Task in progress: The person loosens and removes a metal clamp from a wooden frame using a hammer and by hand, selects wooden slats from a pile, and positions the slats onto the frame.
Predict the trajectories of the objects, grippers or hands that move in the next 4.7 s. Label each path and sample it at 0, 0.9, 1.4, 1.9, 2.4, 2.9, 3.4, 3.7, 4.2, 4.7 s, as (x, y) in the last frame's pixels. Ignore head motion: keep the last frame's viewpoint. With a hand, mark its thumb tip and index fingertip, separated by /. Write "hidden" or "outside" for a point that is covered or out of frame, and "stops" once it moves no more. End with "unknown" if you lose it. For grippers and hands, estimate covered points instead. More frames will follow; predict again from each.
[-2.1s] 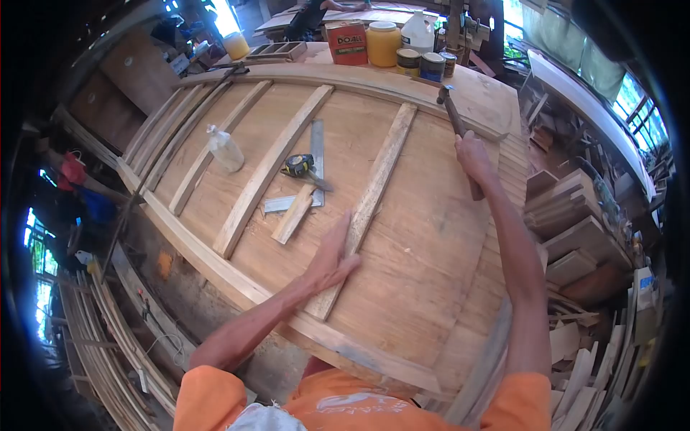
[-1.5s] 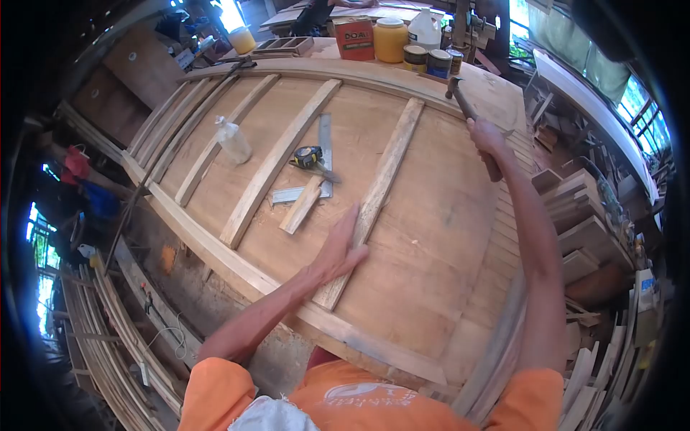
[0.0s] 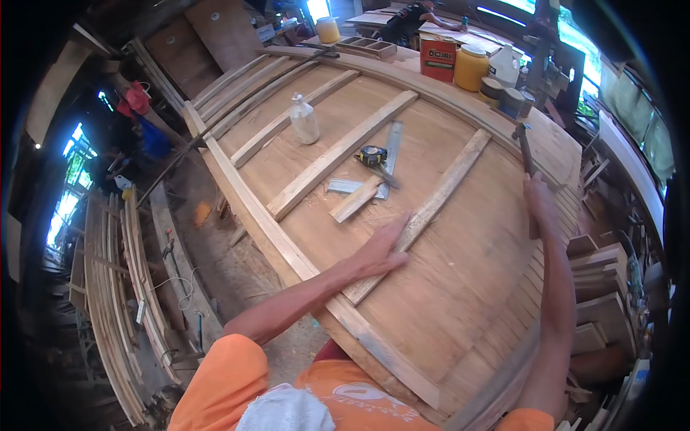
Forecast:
claw hammer with brown wooden handle: (528, 169) (528, 172) (530, 172) (532, 168) (531, 182) (500, 225) (489, 234) stops
left hand: (405, 253)/(408, 208) (404, 253)/(408, 209) (367, 220)/(346, 181) (331, 266)/(317, 237) (345, 269)/(331, 243) (301, 278)/(292, 256) (203, 324)/(198, 316) (187, 319)/(189, 328) (193, 306)/(189, 313) (187, 273)/(186, 266)
right hand: (528, 170)/(536, 177) (527, 171)/(534, 177) (527, 170)/(536, 177) (529, 164)/(537, 167) (530, 194)/(535, 195) (499, 243)/(511, 219) (371, 235)/(393, 210) (228, 266)/(234, 253) (233, 291)/(240, 283) (203, 277)/(211, 270)

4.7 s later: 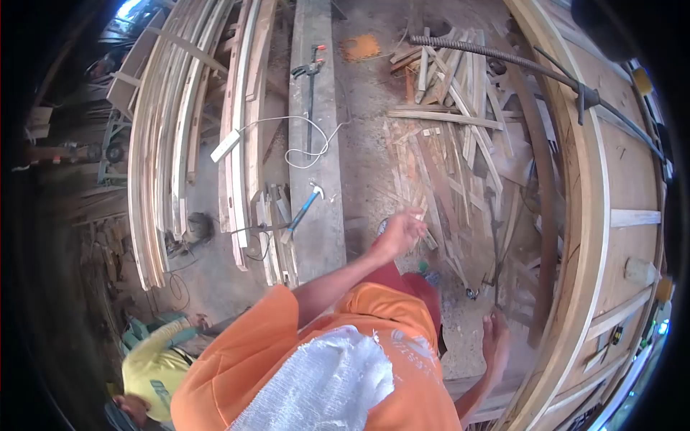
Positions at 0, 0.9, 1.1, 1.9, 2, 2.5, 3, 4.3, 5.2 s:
left hand: (416, 224)/(420, 210) (350, 197)/(348, 204) (374, 175)/(372, 186) (354, 203)/(354, 200) (362, 200)/(358, 203) (365, 203)/(357, 205) (373, 202)/(363, 206) (366, 215)/(366, 217) (365, 204)/(367, 208)
right hand: (486, 319)/(495, 308) (449, 283)/(455, 282) (444, 284)/(453, 280) (446, 308)/(448, 306) (440, 306)/(444, 303) (447, 313)/(459, 310) (446, 310)/(457, 306) (450, 314)/(460, 310) (455, 315)/(459, 311)

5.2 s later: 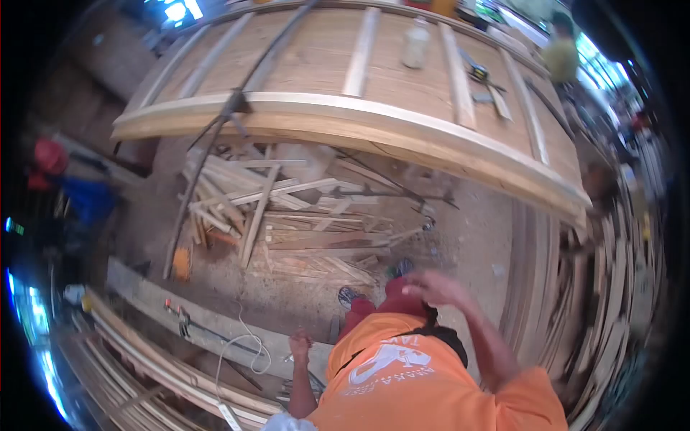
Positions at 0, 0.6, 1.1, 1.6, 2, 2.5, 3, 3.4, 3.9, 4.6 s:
claw hammer with brown wooden handle: (550, 108) (550, 108) (550, 108) (556, 83) outside outside outside outside outside outside
left hand: (304, 332)/(308, 331) (313, 354)/(317, 354) (307, 289)/(309, 292) (265, 71)/(274, 84) (292, 24)/(283, 18) (281, 32)/(283, 15) (280, 32)/(283, 15) (280, 33)/(283, 15) (278, 31)/(282, 14) (286, 31)/(282, 19)
right hand: (407, 290)/(407, 281) (559, 145)/(557, 142) (551, 116)/(557, 105) (554, 87)/(556, 92) outside outside outside outside outside outside

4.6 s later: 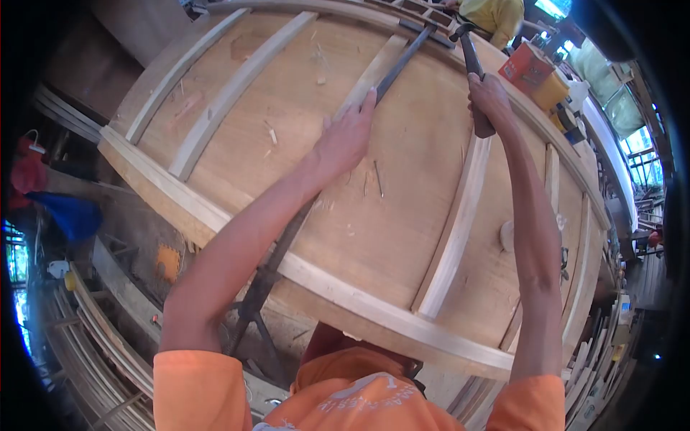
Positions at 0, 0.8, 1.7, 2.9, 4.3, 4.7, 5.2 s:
claw hammer with brown wooden handle: (475, 78) (429, 181) (429, 181) (429, 181) (429, 181) (429, 181) (431, 174)
long metal bar clamp: (329, 178) (290, 228) (288, 232) (284, 240) (300, 210) (301, 208) (299, 215)
left hand: (368, 124)/(366, 88) (213, 326)/(220, 310) (211, 308)/(236, 317) (200, 368)/(184, 336) (184, 324)/(197, 300) (241, 317)/(244, 316) (243, 347)/(251, 317)
right hand: (470, 68)/(473, 89) (282, 399)/(263, 384) (178, 372)/(206, 366) (273, 350)/(277, 344) (271, 348)/(280, 349) (297, 328)/(303, 330) (413, 210)/(444, 174)

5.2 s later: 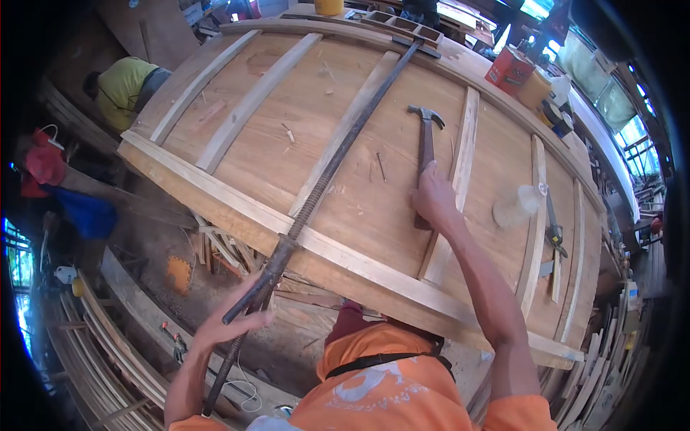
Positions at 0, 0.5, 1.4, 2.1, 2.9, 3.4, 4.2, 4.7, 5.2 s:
claw hammer with brown wooden handle: (426, 162) (445, 75) (449, 71) (448, 66) (450, 68) (451, 124) (478, 247) (406, 197) (394, 186)
long metal bar clamp: (317, 194) (321, 191) (317, 196) (316, 190) (305, 207) (316, 193) (307, 186) (320, 174) (320, 174)
left hand: (267, 300)/(275, 277) (253, 258)/(283, 280) (261, 259)/(278, 288) (258, 292)/(261, 314) (250, 288)/(248, 319) (254, 289)/(249, 317) (259, 295)/(264, 314) (228, 290)/(229, 291) (224, 195)/(223, 188)
right hand: (413, 190)/(436, 159) (449, 77)/(443, 76) (452, 82)/(459, 70) (455, 83)/(455, 60) (447, 88)/(449, 94) (439, 136)/(442, 138) (482, 298)/(489, 260) (405, 227)/(417, 218) (385, 207)/(397, 200)

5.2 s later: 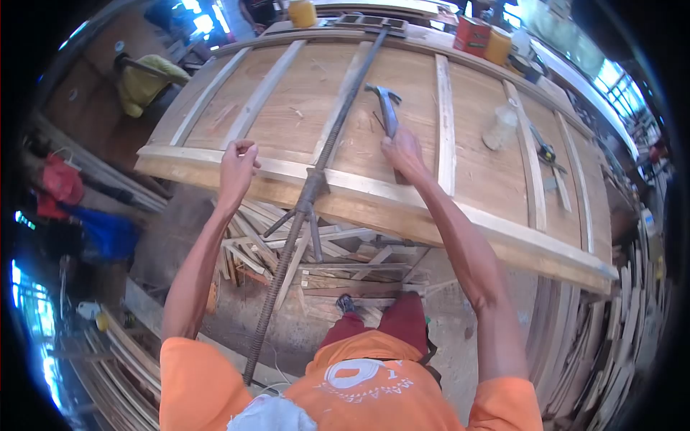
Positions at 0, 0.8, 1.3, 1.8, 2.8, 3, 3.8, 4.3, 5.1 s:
claw hammer with brown wooden handle: (391, 127) (403, 116) stops
left hand: (255, 144)/(252, 142) (272, 97)/(259, 88) (260, 102)/(252, 92) (259, 103)/(251, 93) (253, 103)/(243, 94) (243, 136)/(236, 134) (269, 283)/(274, 303) (261, 281)/(267, 305) (256, 278)/(261, 300)
right hand: (387, 134)/(395, 130) (443, 40)/(458, 40) (431, 48)/(443, 42) (434, 50)/(444, 43) (414, 36)/(422, 24) (387, 48)/(385, 46) (293, 229)/(295, 247) (317, 190)/(316, 178) (313, 194)/(316, 189)

